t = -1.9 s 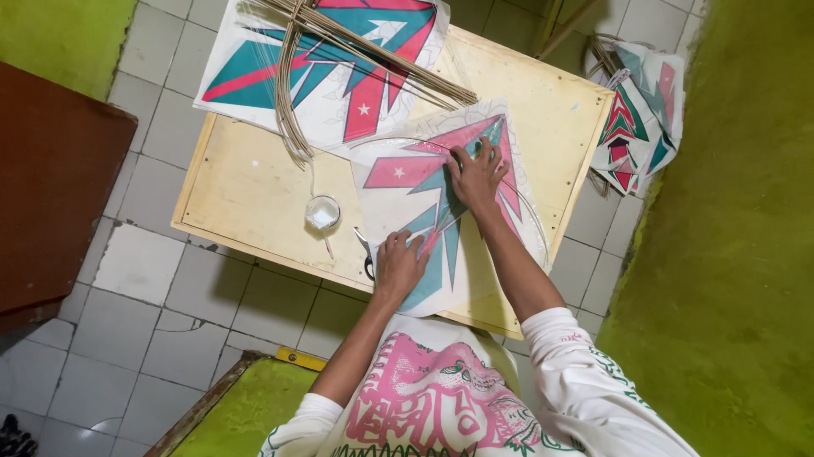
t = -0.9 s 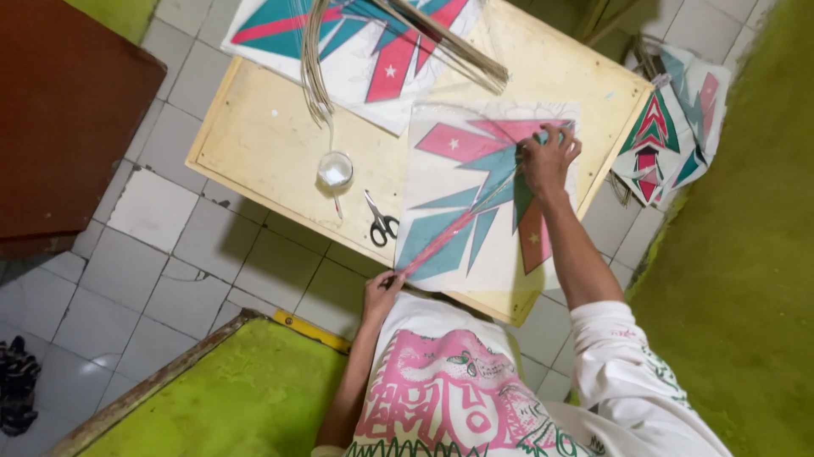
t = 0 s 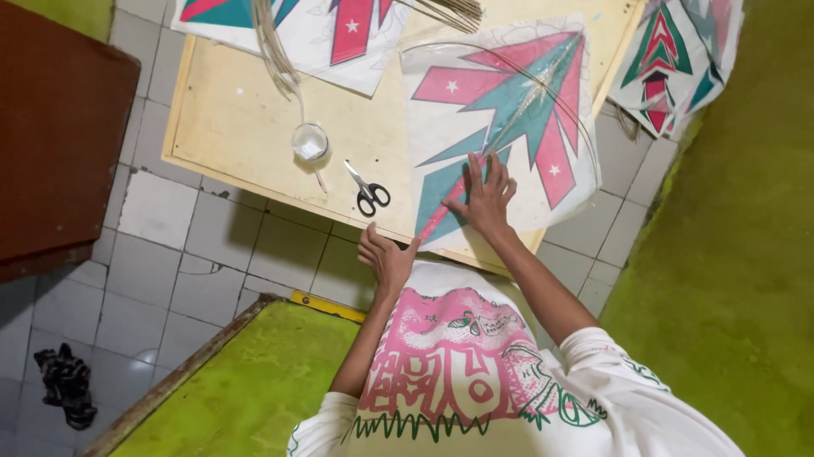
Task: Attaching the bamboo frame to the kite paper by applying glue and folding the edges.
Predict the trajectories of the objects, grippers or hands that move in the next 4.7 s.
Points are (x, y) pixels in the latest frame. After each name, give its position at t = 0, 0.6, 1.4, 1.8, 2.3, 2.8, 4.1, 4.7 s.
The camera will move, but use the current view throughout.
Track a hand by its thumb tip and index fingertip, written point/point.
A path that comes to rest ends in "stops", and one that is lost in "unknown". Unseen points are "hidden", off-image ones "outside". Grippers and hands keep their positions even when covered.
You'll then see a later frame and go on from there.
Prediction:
kite paper with bamboo frame: (500, 129) (497, 139) (465, 140) (472, 162) (465, 169) stops
bundle of bamboo frames: (277, 38) (277, 38) (277, 38) (277, 38) (277, 38) outside outside outside
stack of printed kite papers: (299, 28) (299, 28) (299, 28) (299, 28) (299, 28) (299, 28) outside outside
left hand: (416, 241)/(372, 223) (428, 250)/(431, 226) (435, 261)/(430, 257) (442, 272)/(441, 265) (449, 277)/(421, 263) (380, 142)/(369, 122) (347, 61)/(327, 1) (185, 13)/(168, 45)
right hand: (443, 202)/(471, 151) (442, 200)/(475, 161) (436, 214)/(446, 173) (454, 220)/(462, 193) (444, 94)/(443, 71) (416, 44)/(414, 24) (386, 5)/outside (356, 31)/outside

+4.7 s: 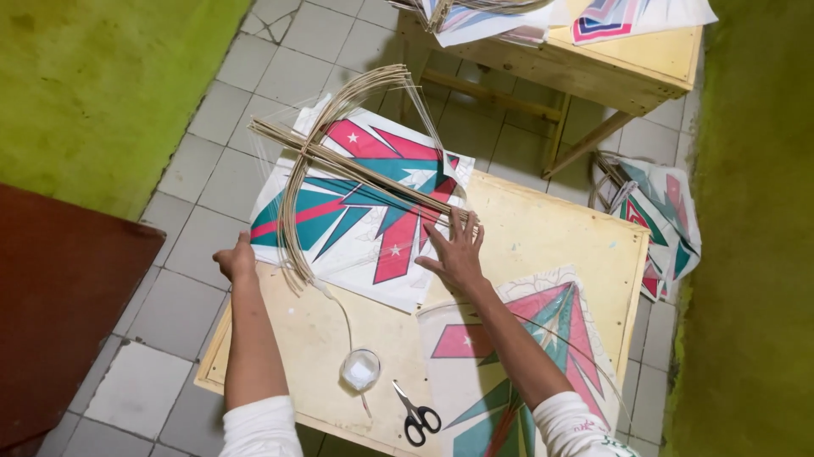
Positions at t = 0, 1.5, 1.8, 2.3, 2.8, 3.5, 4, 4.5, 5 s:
kite paper with bamboo frame: (519, 378) (513, 375) (515, 377) (509, 371) (492, 348) (494, 334) (499, 331) (510, 340) (511, 336)
bundle of bamboo frames: (331, 160) (314, 158) stops
stack of printed kite papers: (362, 203) (345, 201) stops
left hand: (245, 232)/(220, 255) outside outside outside outside outside outside outside/(465, 445) outside/(508, 443)
right hand: (410, 261)/(424, 225) (573, 360)/(573, 349) (551, 338)/(548, 329) (537, 318)/(532, 318) (517, 296)/(517, 289) (522, 281)/(520, 276) (560, 364)/(555, 353) (556, 446)/(571, 416) (613, 393)/(626, 376)

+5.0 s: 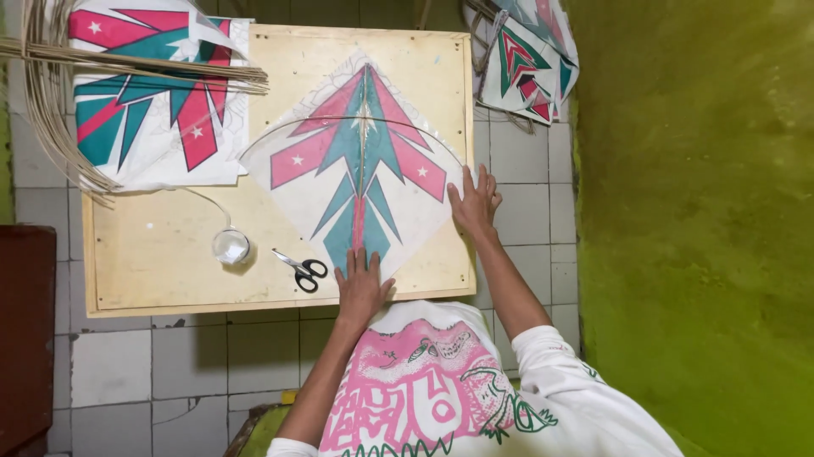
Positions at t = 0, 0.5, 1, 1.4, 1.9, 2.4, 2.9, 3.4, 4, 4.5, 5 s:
left hand: (394, 281)/(376, 255) (399, 266)/(371, 247) (402, 254)/(368, 238) (392, 249)/(361, 236) (409, 219)/(399, 208) (439, 196)/(427, 169) (436, 200)/(424, 171) (471, 195)/(466, 166) (470, 189)/(465, 165) (466, 184)/(457, 158) (464, 173)/(454, 152)
right hand: (450, 184)/(464, 168) (457, 184)/(467, 168) (465, 182)/(463, 169) (462, 174)/(463, 163) (430, 205)/(410, 215) (512, 157)/(506, 140) (523, 149)/(514, 140) (483, 175)/(479, 178) (467, 178)/(481, 172) (473, 179)/(488, 161) (463, 188)/(468, 177)

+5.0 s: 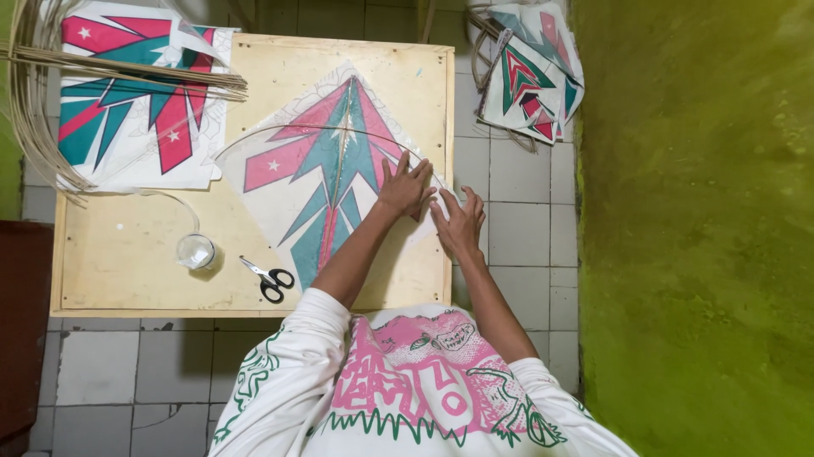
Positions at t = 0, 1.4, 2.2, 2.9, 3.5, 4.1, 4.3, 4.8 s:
small clear glue cup: (195, 251) (195, 251) (195, 251) (195, 251) (195, 251) (216, 253) (215, 252) (208, 256)
left hand: (439, 188)/(431, 167) (312, 307)/(300, 320) (317, 308)/(315, 308) (315, 313)/(308, 310) (221, 277)/(163, 292) (228, 259)/(176, 238) (223, 263)/(176, 237) (214, 272)/(170, 239)
right hand: (432, 203)/(440, 192) (357, 243)/(352, 232) (334, 250)/(327, 235) (332, 247)/(328, 232) (340, 239)/(335, 224) (201, 297)/(196, 259) (189, 301)/(199, 264) (175, 301)/(192, 266)

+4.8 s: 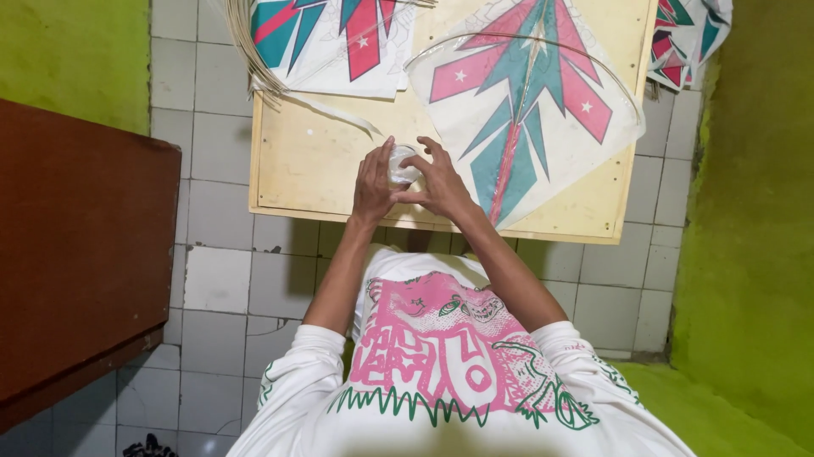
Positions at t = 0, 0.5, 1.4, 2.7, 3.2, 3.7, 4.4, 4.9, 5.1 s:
small clear glue cup: (404, 164) (403, 169) (383, 170) stops
left hand: (411, 179)/(390, 138) (414, 186)/(396, 148) (476, 245)/(477, 239) (465, 234)/(484, 219) (465, 237)/(483, 219) (467, 236)/(482, 221) (473, 234)/(487, 221) (469, 243)/(489, 224) (471, 248)/(489, 225)
right hand: (393, 199)/(404, 168) (403, 199)/(413, 174) (493, 248)/(502, 233) (481, 248)/(490, 225) (476, 250)/(484, 226) (488, 240)/(500, 225) (487, 243)/(498, 219) (483, 240)/(496, 207) (485, 244)/(498, 211)

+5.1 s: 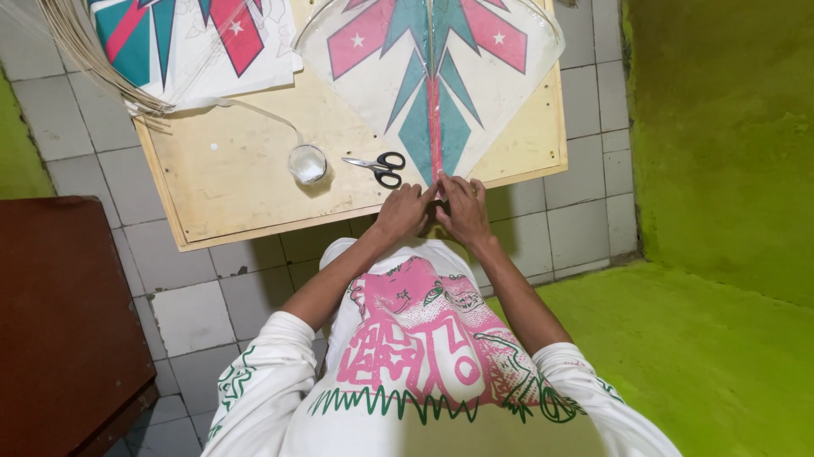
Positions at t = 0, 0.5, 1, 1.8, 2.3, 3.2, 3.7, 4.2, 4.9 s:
kite paper with bamboo frame: (432, 62) (435, 66) (435, 67) (431, 69) (432, 69) (443, 73) (440, 73) (450, 80) (537, 44)
left hand: (425, 216)/(436, 187) (422, 216)/(434, 191) (421, 218)/(425, 216) (436, 181)/(435, 184) (442, 184)/(435, 189) (450, 193)/(444, 195) (438, 153)/(424, 138) (460, 34)/(435, 15) outside
right hand: (438, 207)/(440, 171) (442, 204)/(436, 178) (442, 199)/(437, 179) (444, 206)/(441, 192) (461, 202)/(465, 187) (462, 193)/(465, 188) (453, 199)/(459, 191) (466, 213)/(474, 192) (638, 150)/(631, 69)

